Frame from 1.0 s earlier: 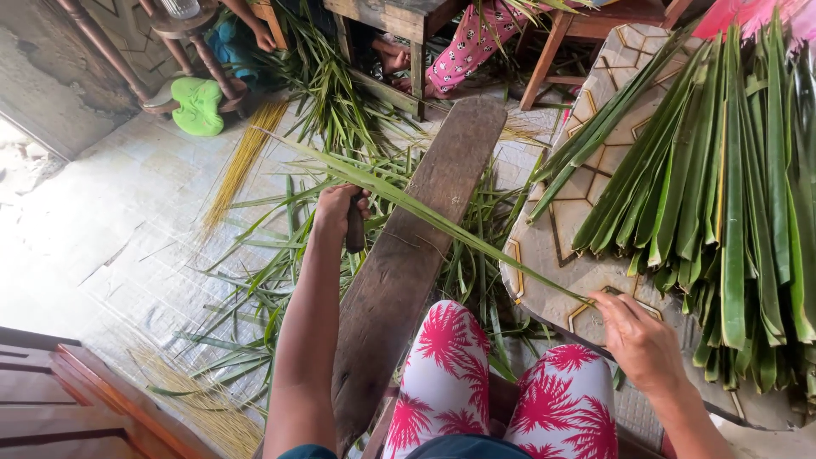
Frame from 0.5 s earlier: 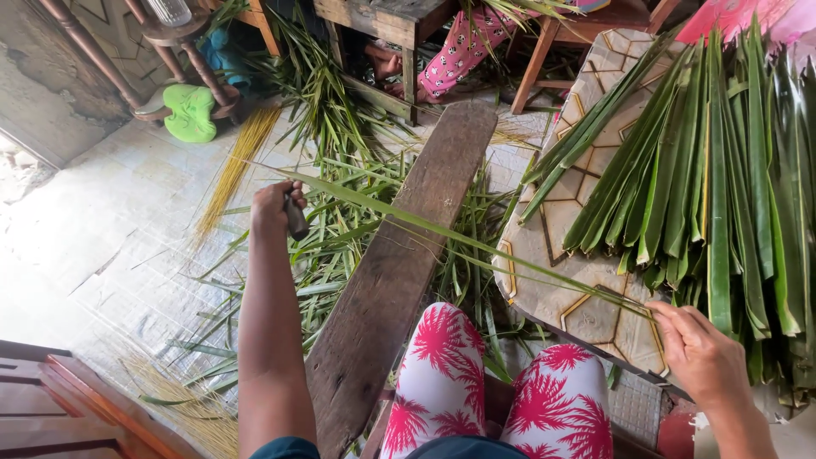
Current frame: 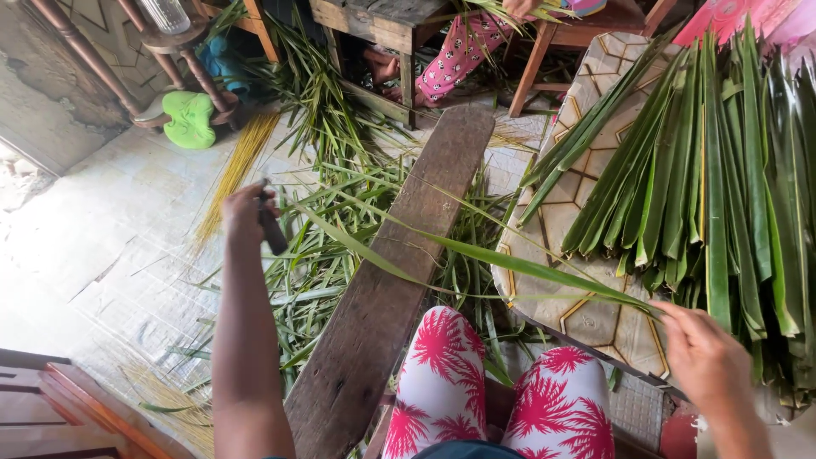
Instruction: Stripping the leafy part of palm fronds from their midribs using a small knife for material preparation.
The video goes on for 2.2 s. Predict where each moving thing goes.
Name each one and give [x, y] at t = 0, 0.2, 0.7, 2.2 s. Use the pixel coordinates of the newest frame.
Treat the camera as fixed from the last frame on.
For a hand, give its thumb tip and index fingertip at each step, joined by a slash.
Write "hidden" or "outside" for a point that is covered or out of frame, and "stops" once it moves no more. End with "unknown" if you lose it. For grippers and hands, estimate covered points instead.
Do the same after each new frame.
small dark-handled knife: [270, 224] [343, 246] [446, 269] [425, 235]
green palm leaflet with thin midrib: [491, 258] [478, 242] [466, 213] [499, 294]
left hand: [266, 184]/[269, 188] [364, 200]/[371, 191] [465, 232]/[459, 216] [437, 188]/[436, 195]
right hand: [669, 326]/[658, 304] [598, 293]/[590, 269] [513, 256]/[500, 251] [586, 425]/[574, 411]

